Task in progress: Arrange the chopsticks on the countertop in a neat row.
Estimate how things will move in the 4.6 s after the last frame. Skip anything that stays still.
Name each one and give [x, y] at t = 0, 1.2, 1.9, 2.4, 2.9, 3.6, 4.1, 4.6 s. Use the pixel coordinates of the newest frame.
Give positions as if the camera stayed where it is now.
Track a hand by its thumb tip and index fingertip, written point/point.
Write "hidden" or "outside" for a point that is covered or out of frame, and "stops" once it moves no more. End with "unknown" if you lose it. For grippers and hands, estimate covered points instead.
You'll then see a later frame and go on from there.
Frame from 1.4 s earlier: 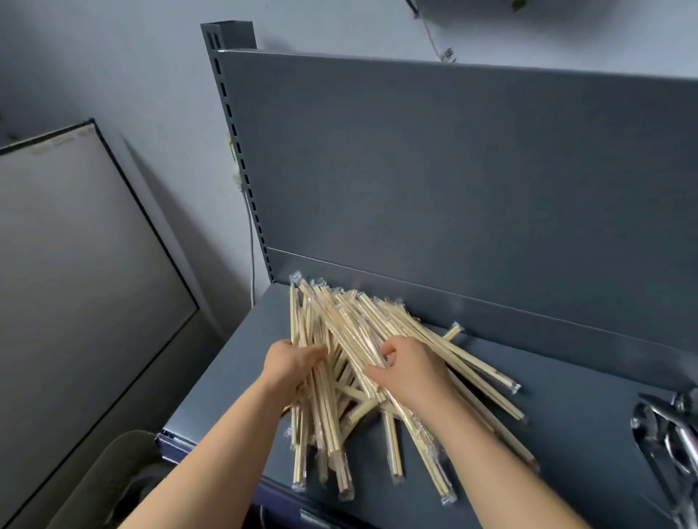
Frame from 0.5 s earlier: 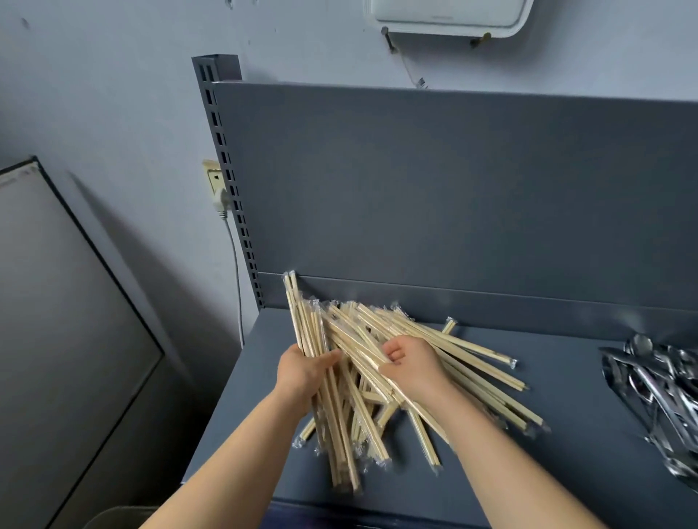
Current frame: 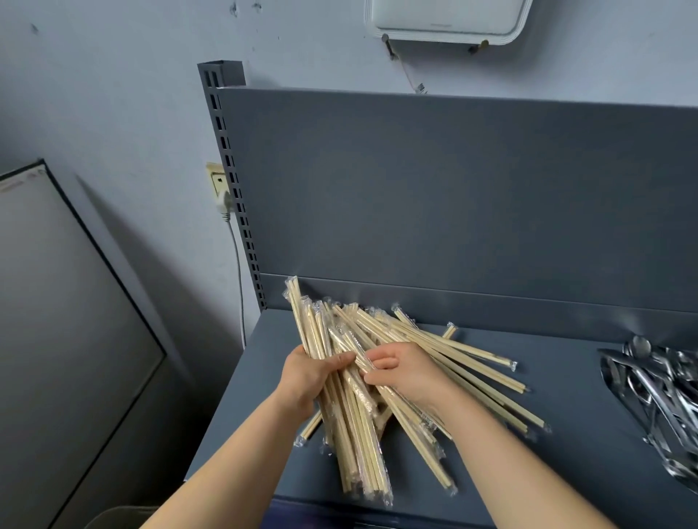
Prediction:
bundle of wrapped chopsticks: [340, 393] [352, 346] [409, 349] [409, 370] [410, 376] [419, 355] [417, 368] [418, 361]
left hand: [357, 355]/[339, 348] [388, 331]/[372, 312] [445, 363]/[429, 338] [436, 402]/[416, 381] [431, 380]/[421, 359] [430, 378]/[429, 371] [436, 405]/[427, 384] [420, 401]/[417, 388]
right hand: [362, 378]/[361, 354] [376, 365]/[376, 350] [406, 295]/[399, 246] [418, 267]/[411, 227] [431, 252]/[408, 241] [410, 318]/[407, 272] [383, 345]/[388, 329] [389, 344]/[399, 325]

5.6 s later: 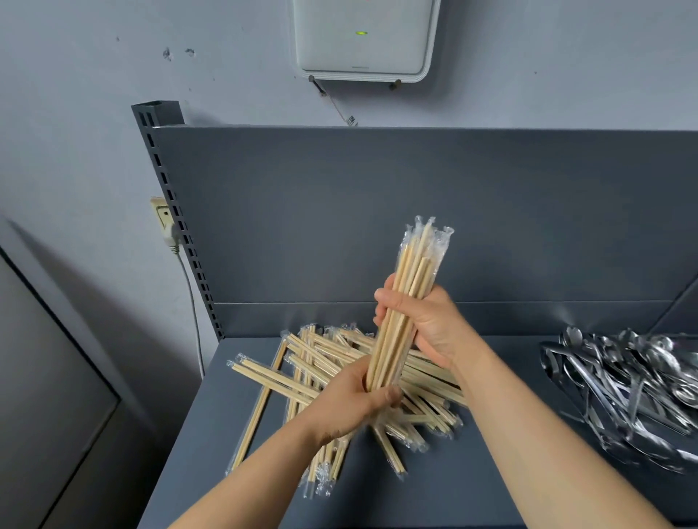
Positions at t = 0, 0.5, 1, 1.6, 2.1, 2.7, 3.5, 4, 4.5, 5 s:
bundle of wrapped chopsticks: [401, 316] [502, 318] [499, 361] [465, 412] [461, 411] [460, 391] stops
bundle of wrapped chopsticks: hidden hidden hidden hidden hidden [386, 412] [395, 394] [375, 396] [407, 364] [403, 339]
bundle of wrapped chopsticks: [325, 387] [325, 387] [331, 393] [323, 404] [321, 408] [328, 413] [328, 414] [320, 417] [322, 406] [322, 406]
left hand: [401, 391]/[393, 381] [433, 333]/[432, 327] [431, 384]/[413, 391] [418, 415]/[401, 412] [413, 416]/[394, 415] [364, 382]/[343, 340] [347, 386]/[333, 349] [337, 391]/[346, 364] [337, 391]/[343, 362] [415, 239]/[423, 228]
right hand: [374, 298]/[381, 289] [466, 298]/[471, 294] [460, 348]/[467, 343] [424, 379]/[446, 369] [426, 373]/[470, 357] [361, 399]/[379, 377] [355, 392]/[390, 377] [351, 388]/[378, 381] [387, 357]/[388, 352] [371, 359]/[380, 344]

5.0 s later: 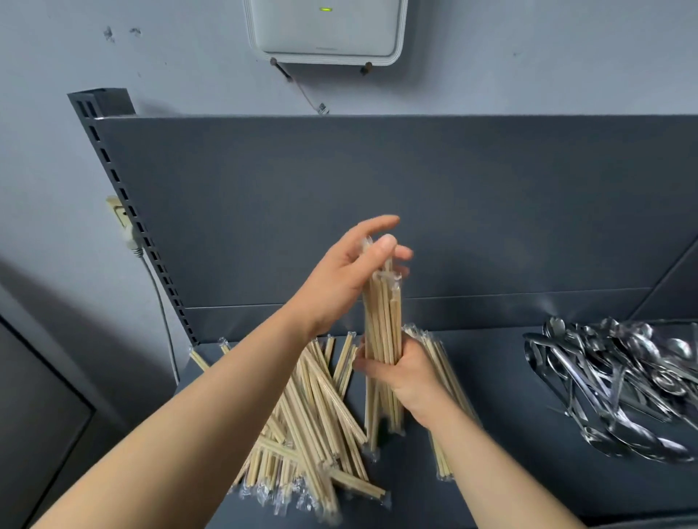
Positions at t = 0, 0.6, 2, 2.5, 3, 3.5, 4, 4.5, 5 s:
bundle of wrapped chopsticks: [445, 387] [445, 387] [445, 387] [445, 387] [460, 417] [444, 412] [439, 411] [435, 412] [429, 403]
bundle of wrapped chopsticks: [383, 344] [392, 353] [426, 339] [397, 389] [418, 410] hidden hidden hidden hidden
left hand: [391, 237]/[401, 225] [425, 270]/[419, 278] [438, 383]/[428, 381] [414, 387]/[403, 386] [425, 401]/[410, 402] [422, 389]/[407, 398] [429, 394]/[401, 385] [402, 370]/[372, 366] [300, 386]/[278, 393]
right hand: [351, 364]/[361, 347] [353, 358]/[357, 343] [405, 297]/[404, 306] [410, 331]/[420, 329] [436, 382]/[449, 375] [432, 380]/[437, 358] [431, 377]/[438, 369] [428, 364]/[440, 355] [323, 383]/[352, 389]

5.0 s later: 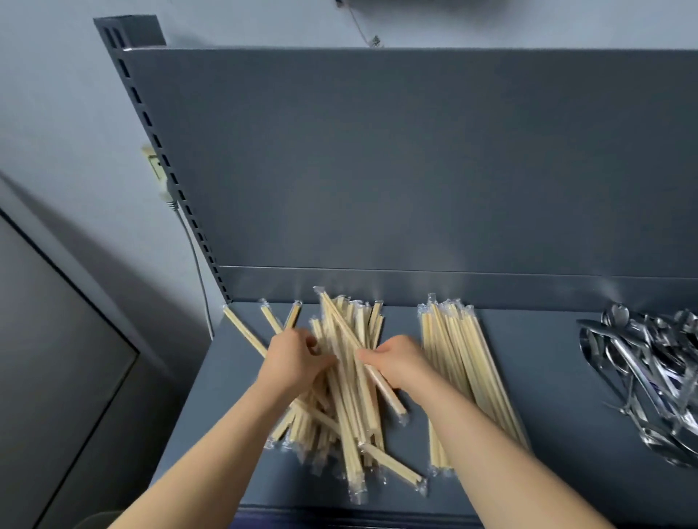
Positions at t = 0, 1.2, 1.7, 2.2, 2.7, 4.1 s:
bundle of wrapped chopsticks: [360, 354] [394, 366] [380, 364] [381, 369] [355, 381] [407, 331]
bundle of wrapped chopsticks: [327, 387] [328, 384] [329, 391] [324, 393] [310, 389] [333, 381]
left hand: [332, 353]/[310, 358] [340, 371]/[323, 329] [354, 361]/[324, 336] [316, 359]/[298, 330] [301, 386]/[276, 379] [372, 321]/[361, 299]
right hand: [356, 352]/[386, 362] [378, 359]/[391, 353] [353, 363]/[382, 358] [349, 364]/[381, 355] [339, 382]/[353, 385] [373, 340]/[388, 324]

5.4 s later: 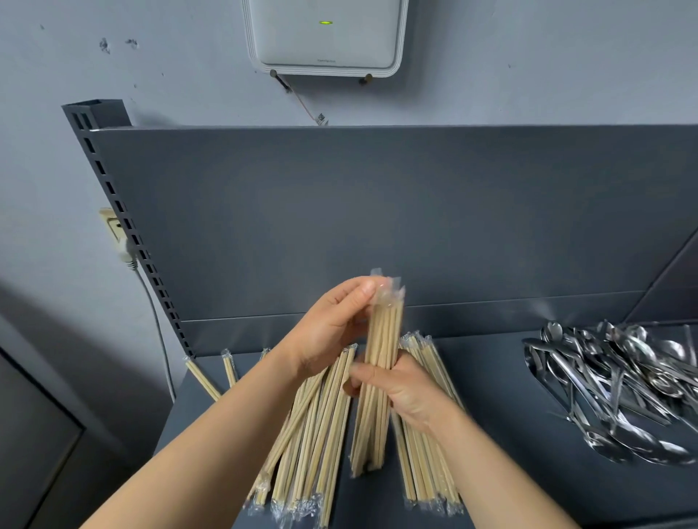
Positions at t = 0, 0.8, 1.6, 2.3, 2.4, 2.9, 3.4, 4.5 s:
bundle of wrapped chopsticks: [430, 436] [441, 423] [424, 422] [419, 414] [419, 414] [419, 414] [407, 421] [372, 421]
bundle of wrapped chopsticks: [378, 373] [371, 409] [387, 423] hidden hidden hidden hidden hidden
bundle of wrapped chopsticks: [308, 431] [308, 431] [308, 431] [302, 429] [305, 429] [302, 433] [307, 432] [346, 434]
left hand: [378, 287]/[396, 292] [388, 409]/[373, 410] [406, 416]/[357, 397] [250, 389]/[206, 403] [256, 405]/[212, 406] [278, 420]/[279, 430] [292, 398]/[277, 415] [331, 407]/[323, 420]
right hand: [343, 372]/[348, 374] [410, 336]/[442, 321] [420, 392]/[442, 392] [343, 384]/[362, 398] [332, 395]/[353, 407] [311, 425]/[315, 382] [377, 376]/[392, 359] [336, 429]/[397, 362]

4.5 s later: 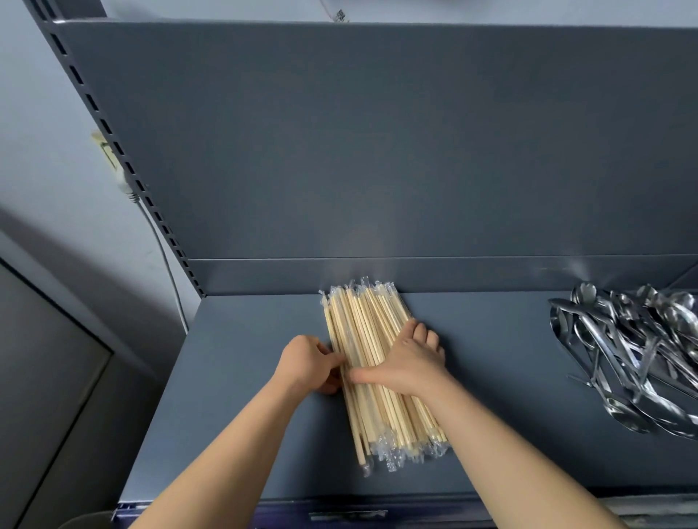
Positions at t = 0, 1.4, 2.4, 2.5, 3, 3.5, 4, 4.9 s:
bundle of wrapped chopsticks: [382, 371] [334, 355] [333, 389] [335, 392] [342, 389] [339, 388] [337, 391] [335, 395]
left hand: [341, 354]/[332, 366] [311, 335]/[279, 303] [286, 382]/[266, 339] [289, 394]/[268, 348] [282, 315]/[261, 290] [278, 344]/[260, 313] [279, 349]/[256, 331] [265, 393]/[261, 357]
right hand: [344, 376]/[411, 314] [336, 350]/[348, 295] [376, 381]/[407, 335] [379, 390]/[410, 342] [412, 299]/[424, 286] [412, 328]/[425, 307] [408, 345]/[415, 318] [421, 394]/[431, 364]

